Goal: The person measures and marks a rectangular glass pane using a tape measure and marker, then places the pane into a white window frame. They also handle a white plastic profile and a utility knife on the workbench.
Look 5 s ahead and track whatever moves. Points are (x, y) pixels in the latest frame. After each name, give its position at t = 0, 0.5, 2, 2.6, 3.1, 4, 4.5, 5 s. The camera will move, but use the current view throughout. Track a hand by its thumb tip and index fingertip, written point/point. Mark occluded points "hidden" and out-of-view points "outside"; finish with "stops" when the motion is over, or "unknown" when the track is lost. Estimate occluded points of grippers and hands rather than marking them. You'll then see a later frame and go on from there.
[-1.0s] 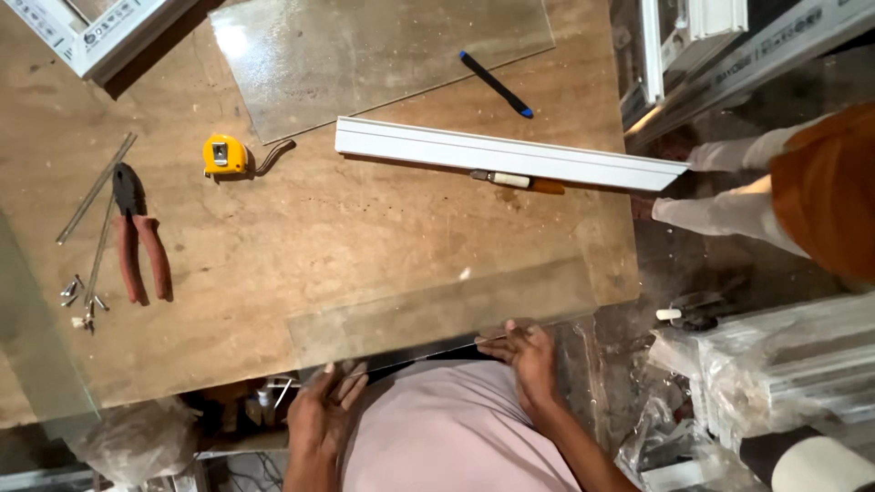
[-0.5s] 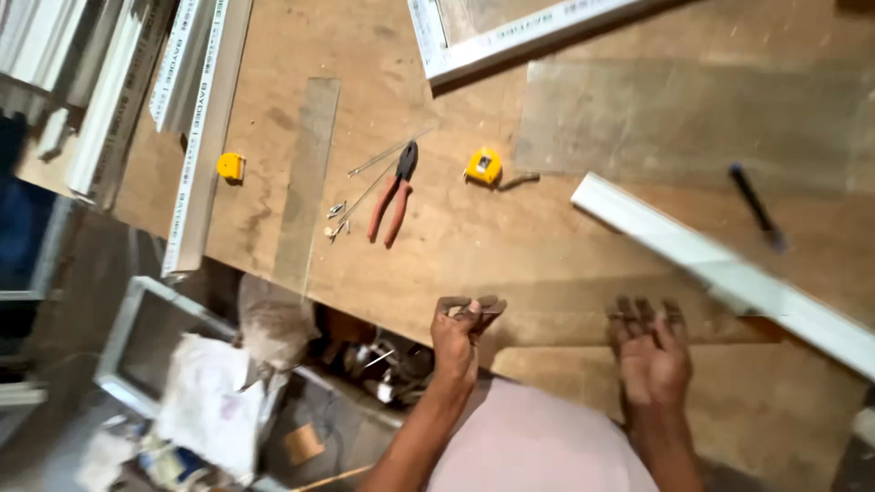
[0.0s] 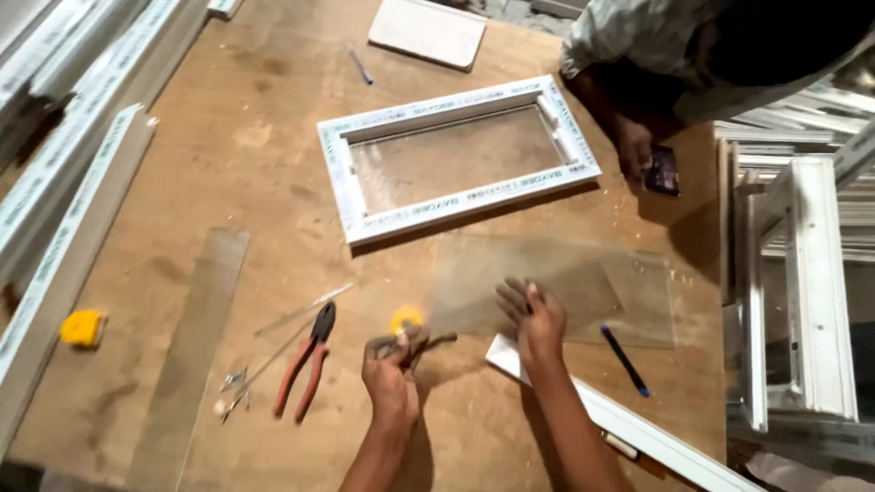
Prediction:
narrow glass strip: (468, 303) (455, 187) (466, 173) (465, 171) (460, 168) (461, 146) stops
left hand: (403, 335)/(393, 333) (397, 220)/(380, 212) (395, 200)/(392, 202) (395, 198)/(388, 199) (389, 192)/(392, 196) (393, 188)/(398, 189) stops
right hand: (533, 287)/(524, 281) (498, 179)/(492, 177) (504, 170)/(498, 167) (502, 166)/(497, 164) (498, 167)/(494, 164) (486, 144)/(480, 144) (477, 146)/(469, 159) (473, 148)/(470, 159)

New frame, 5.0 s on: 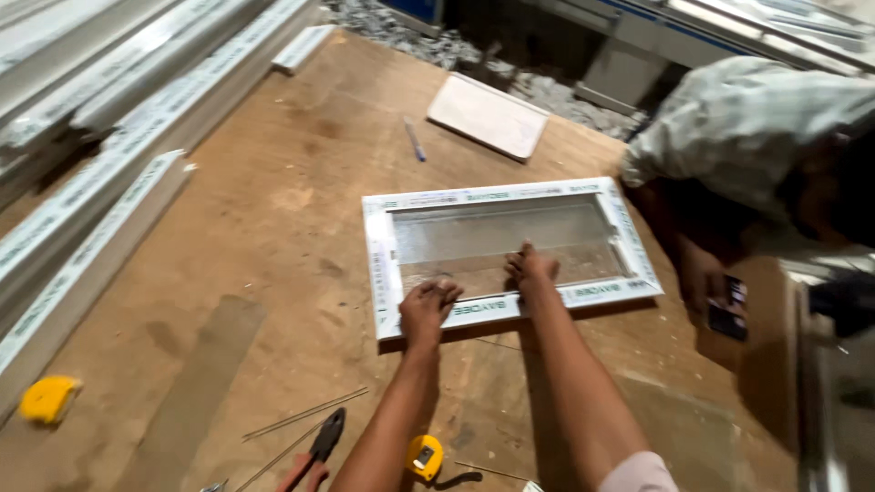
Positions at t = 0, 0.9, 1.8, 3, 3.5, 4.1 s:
narrow glass strip: (502, 232) (488, 228) (487, 216) stops
wide rectangular glass pane: (607, 429) (607, 429) (607, 429) (630, 451) (619, 453) (522, 366)
left hand: (440, 281)/(442, 280) (439, 277)/(438, 275) (502, 436)/(492, 388) (500, 454)/(479, 431) (514, 421)/(470, 426) (420, 382)/(393, 391)
right hand: (524, 237)/(520, 248) (523, 228)/(508, 244) outside outside (742, 479)/outside (661, 356)/(674, 357)

